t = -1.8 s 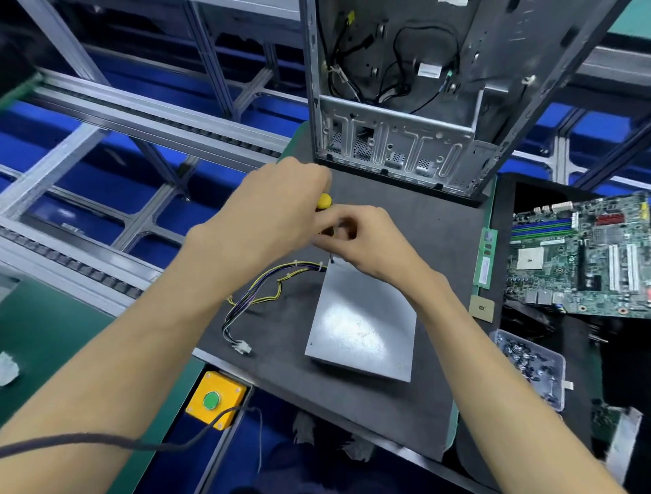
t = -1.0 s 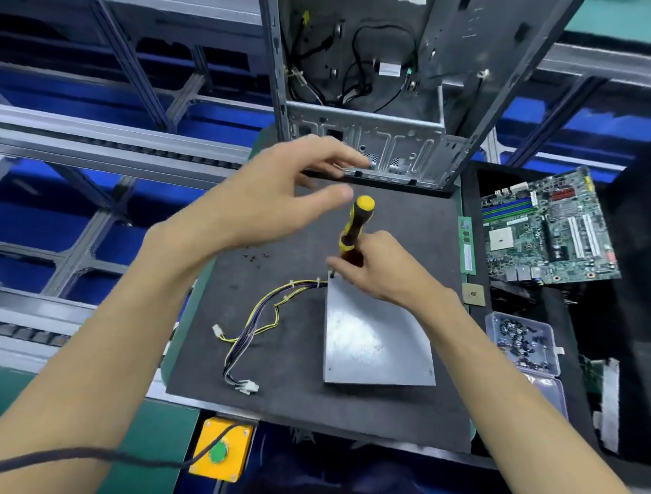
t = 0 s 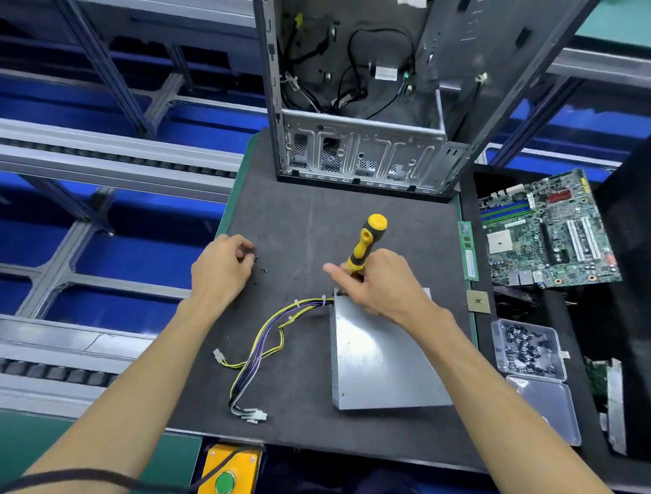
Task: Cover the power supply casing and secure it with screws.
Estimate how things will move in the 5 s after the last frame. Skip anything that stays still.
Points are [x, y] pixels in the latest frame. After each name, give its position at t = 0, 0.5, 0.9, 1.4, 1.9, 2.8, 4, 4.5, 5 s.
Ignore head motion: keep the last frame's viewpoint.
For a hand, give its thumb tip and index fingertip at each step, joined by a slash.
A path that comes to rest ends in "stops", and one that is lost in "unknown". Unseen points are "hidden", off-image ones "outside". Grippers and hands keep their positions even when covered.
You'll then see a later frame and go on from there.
yellow and black screwdriver: [359, 255] [430, 229] [452, 249] [493, 285] [453, 303] [362, 342] [365, 361] [369, 362] [359, 377]
small black screw: hidden hidden [368, 257] [395, 290] [372, 349] [346, 393] hidden hidden hidden
left hand: [250, 253]/[253, 249] [262, 239]/[267, 239] [367, 265]/[371, 255] [389, 294]/[397, 290] [330, 340]/[345, 336] [351, 416]/[343, 394] [432, 404]/[364, 389] [415, 402]/[408, 359] [407, 386]/[394, 367]
right hand: [327, 262]/[353, 285] [373, 230]/[405, 258] [388, 239]/[415, 278] [417, 272]/[422, 305] [389, 317]/[403, 356] [334, 364]/[362, 396] [346, 374]/[376, 389] [341, 388]/[355, 387] [328, 388]/[363, 380]

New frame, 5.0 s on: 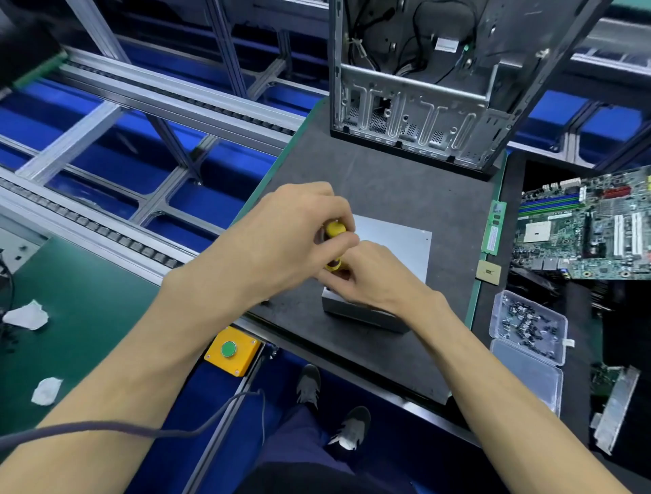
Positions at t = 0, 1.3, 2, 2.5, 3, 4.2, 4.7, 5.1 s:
yellow and black screwdriver: [335, 250] [357, 241] [395, 222] [463, 224] [507, 250] [474, 201] [459, 198] [466, 185]
small black screw: hidden hidden hidden [409, 192] [432, 227] [430, 237] [430, 236] hidden
left hand: [358, 236]/[355, 229] [278, 199]/[287, 197] [289, 193]/[288, 198] [392, 189]/[401, 186] [426, 221]/[432, 220] [409, 250]/[402, 221] [410, 249]/[404, 221] [501, 178]/[477, 162]
right hand: [314, 267]/[345, 275] [328, 246]/[347, 272] [356, 205]/[361, 212] [433, 192]/[418, 187] [460, 222]/[450, 224] [444, 204]/[441, 226] [432, 206]/[432, 228] [434, 210]/[439, 233]

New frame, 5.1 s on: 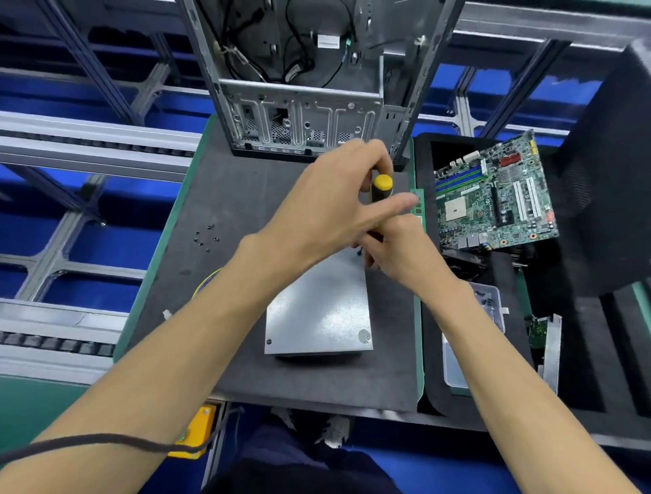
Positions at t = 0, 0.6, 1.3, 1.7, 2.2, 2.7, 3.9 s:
yellow and black screwdriver: [379, 202] [364, 209] [380, 211] [369, 213] [386, 199] hidden [324, 203]
left hand: [410, 197]/[384, 181] [382, 197]/[386, 185] [382, 208]/[385, 201] [369, 203]/[394, 203] [404, 189]/[401, 178] [368, 199]/[407, 198] [211, 230]/[212, 232]
right hand: [356, 227]/[367, 252] [349, 239]/[362, 247] [355, 237]/[369, 242] [357, 239]/[361, 242] [350, 230]/[370, 237] [362, 239]/[366, 236] [283, 213]/[310, 229]

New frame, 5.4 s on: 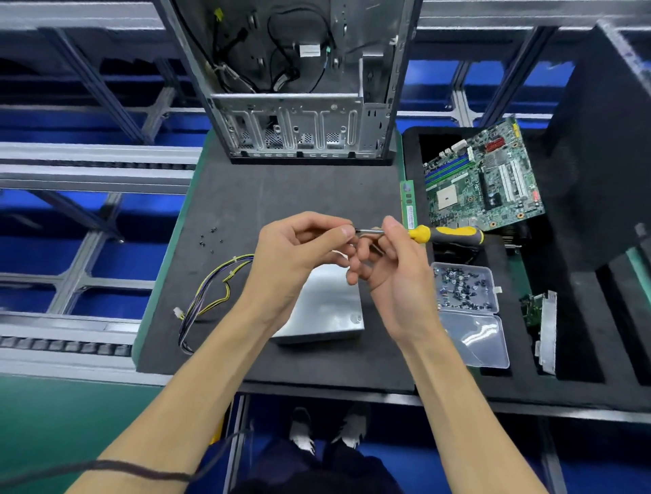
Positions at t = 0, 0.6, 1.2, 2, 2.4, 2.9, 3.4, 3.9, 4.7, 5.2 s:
yellow and black screwdriver: [430, 234] [442, 274] [409, 287] [391, 282] [394, 289] [399, 285] [390, 282] [391, 276] [367, 273] [364, 276]
small black screw: [356, 231] [353, 274] [359, 323] [360, 317] [363, 314] [363, 318] hidden hidden hidden hidden
left hand: [346, 232]/[351, 230] [343, 273]/[347, 284] [329, 332]/[333, 303] [332, 328]/[336, 304] [362, 312]/[361, 313] [359, 314]/[360, 320] [356, 312]/[369, 318] [407, 289]/[402, 261] [370, 274]/[402, 250] [380, 272]/[377, 268]
right hand: [381, 220]/[381, 252] [380, 259]/[353, 286] [374, 296]/[371, 329] [365, 293]/[380, 323] [367, 296]/[381, 324] [367, 297]/[380, 324] [361, 293]/[375, 324] [362, 297]/[372, 310] [352, 295]/[376, 330] [350, 297]/[374, 330]

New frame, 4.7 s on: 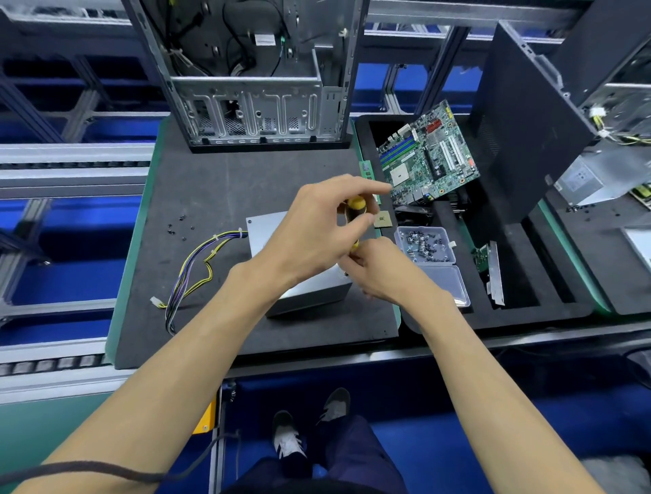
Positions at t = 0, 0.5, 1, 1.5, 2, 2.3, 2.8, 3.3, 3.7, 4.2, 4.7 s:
yellow and black screwdriver: [354, 222] [352, 225] [340, 226] [366, 224] [377, 201] [367, 168] [337, 172] [324, 205] stops
left hand: [362, 214]/[388, 189] [370, 212]/[368, 207] [346, 216]/[365, 206] [329, 193]/[348, 191] [328, 249]/[339, 241] [325, 223]/[332, 220] [245, 204]/[252, 204] [225, 220]/[233, 217] [226, 233]/[236, 224] [237, 206]/[237, 211] [262, 258]/[259, 247]
right hand: [339, 250]/[365, 277] [336, 255]/[363, 278] [331, 256]/[358, 280] [340, 249]/[360, 276] [338, 223]/[351, 251] [329, 199]/[337, 208] [332, 194]/[351, 219] [327, 224]/[342, 231] [327, 229]/[340, 227] [334, 220]/[339, 225] [344, 244]/[345, 264]

